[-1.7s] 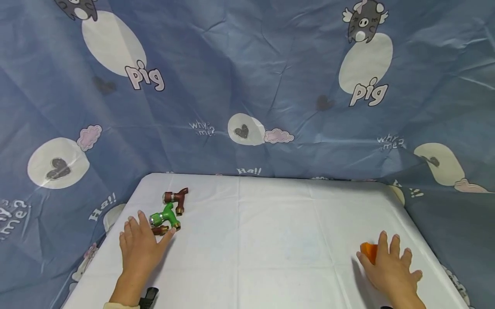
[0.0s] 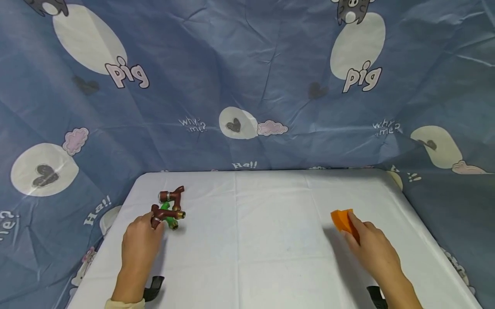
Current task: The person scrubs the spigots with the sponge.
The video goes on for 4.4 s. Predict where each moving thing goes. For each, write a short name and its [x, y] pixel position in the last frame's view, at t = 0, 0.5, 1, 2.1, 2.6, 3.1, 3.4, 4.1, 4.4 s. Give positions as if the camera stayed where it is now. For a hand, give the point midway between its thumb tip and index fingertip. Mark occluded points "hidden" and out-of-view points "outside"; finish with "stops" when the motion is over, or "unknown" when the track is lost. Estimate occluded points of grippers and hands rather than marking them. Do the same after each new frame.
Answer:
brown spigot with chrome cap: [163, 215] [201, 208] [228, 217] [257, 220] [261, 214] [254, 213] [253, 217] [251, 200] [252, 199]
orange sponge: [344, 222] [305, 209] [249, 225] [268, 207] [276, 201] [276, 219] [273, 222] [282, 209] [267, 208]
left hand: [151, 219] [189, 213] [227, 219] [239, 223] [241, 221] [237, 219] [236, 220] [231, 211] [241, 216]
right hand: [340, 223] [301, 211] [246, 226] [263, 210] [272, 207] [273, 222] [269, 224] [277, 216] [259, 215]

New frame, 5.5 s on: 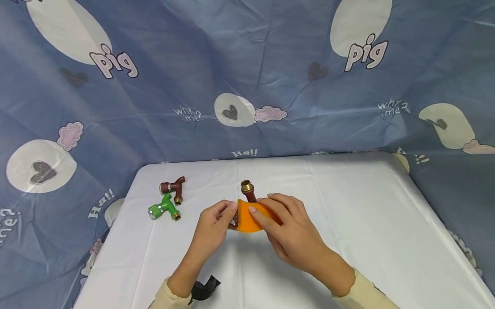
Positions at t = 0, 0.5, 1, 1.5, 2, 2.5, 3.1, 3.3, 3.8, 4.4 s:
brown spigot with chrome cap: [250, 195] [246, 203] [248, 202] [249, 206] [252, 208] [249, 204] [253, 227] [250, 228] [254, 228] [244, 224]
orange sponge: [251, 218] [268, 219] [264, 224] [270, 220] [286, 206] [271, 214] [286, 210] [272, 220] [280, 220] [263, 228]
left hand: [235, 207] [232, 205] [234, 206] [241, 213] [246, 214] [245, 219] [242, 229] [245, 230] [248, 231] [247, 226]
right hand: [254, 218] [268, 221] [265, 226] [270, 223] [284, 209] [271, 217] [281, 212] [271, 223] [277, 226] [263, 230]

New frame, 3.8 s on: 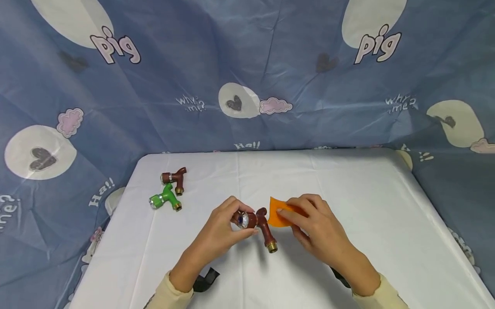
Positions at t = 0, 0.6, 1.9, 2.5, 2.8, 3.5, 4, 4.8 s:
brown spigot with chrome cap: [257, 221] [247, 216] [253, 236] [252, 217] [249, 237] [252, 214] [252, 229] [252, 202]
orange sponge: [283, 214] [266, 221] [258, 215] [283, 201] [263, 213] [287, 198] [270, 207] [261, 225]
left hand: [250, 223] [249, 219] [251, 215] [255, 213] [255, 215] [253, 211] [255, 210] [249, 205]
right hand: [280, 219] [266, 223] [258, 220] [281, 207] [264, 216] [284, 203] [269, 210] [260, 228]

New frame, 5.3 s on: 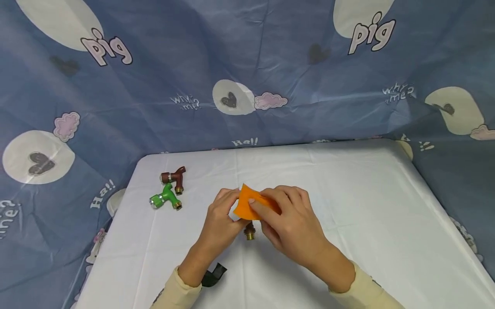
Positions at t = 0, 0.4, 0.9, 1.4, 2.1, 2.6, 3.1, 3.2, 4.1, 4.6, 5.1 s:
brown spigot with chrome cap: [249, 229] [249, 207] [253, 196] [253, 189] [244, 186] [247, 195] [245, 189] [245, 189] [243, 186] [240, 185] [244, 186]
orange sponge: [251, 205] [277, 186] [284, 185] [275, 203] [278, 223] [274, 204] [264, 219] [265, 220] [249, 233] [265, 232] [276, 220]
left hand: [247, 204] [247, 200] [239, 197] [237, 192] [229, 187] [233, 194] [229, 190] [228, 189] [225, 185] [223, 184] [227, 185]
right hand: [253, 210] [275, 192] [278, 185] [270, 197] [274, 218] [271, 207] [263, 224] [264, 226] [251, 236] [266, 232] [277, 223]

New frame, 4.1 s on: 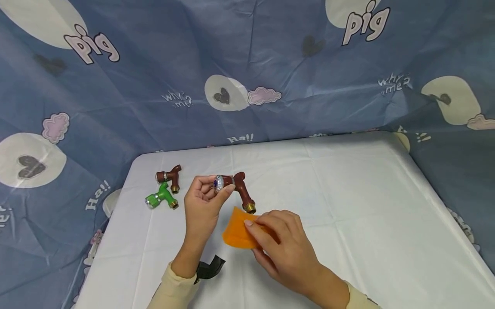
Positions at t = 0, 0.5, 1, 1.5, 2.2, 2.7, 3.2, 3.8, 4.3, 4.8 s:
brown spigot with chrome cap: [237, 184] [235, 183] [239, 184] [241, 184] [239, 184] [242, 185] [241, 186] [246, 189] [246, 188] [253, 198]
orange sponge: [244, 232] [261, 230] [271, 218] [259, 218] [271, 216] [244, 234] [262, 219] [266, 211] [258, 207] [276, 192]
left hand: [220, 183] [217, 182] [222, 183] [224, 184] [221, 182] [225, 183] [225, 186] [233, 191] [238, 194] [239, 195]
right hand: [246, 234] [261, 230] [271, 221] [260, 221] [272, 218] [247, 235] [265, 219] [265, 216] [259, 214] [275, 197]

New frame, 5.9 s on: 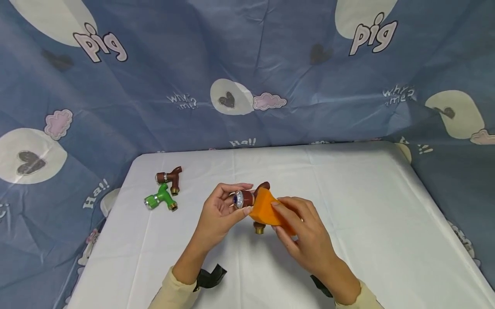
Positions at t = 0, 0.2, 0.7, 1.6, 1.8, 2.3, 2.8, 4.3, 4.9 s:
brown spigot with chrome cap: [250, 198] [254, 199] [259, 197] [268, 189] [276, 185] [286, 175] [296, 173] [301, 174] [301, 174]
orange sponge: [268, 210] [275, 206] [284, 207] [299, 205] [303, 205] [305, 207] [310, 207] [310, 208] [315, 209]
left hand: [241, 200] [242, 200] [243, 199] [254, 189] [261, 183] [272, 176] [281, 174] [250, 175] [173, 198]
right hand: [269, 215] [274, 210] [282, 210] [296, 208] [299, 208] [302, 209] [307, 210] [306, 210] [313, 214]

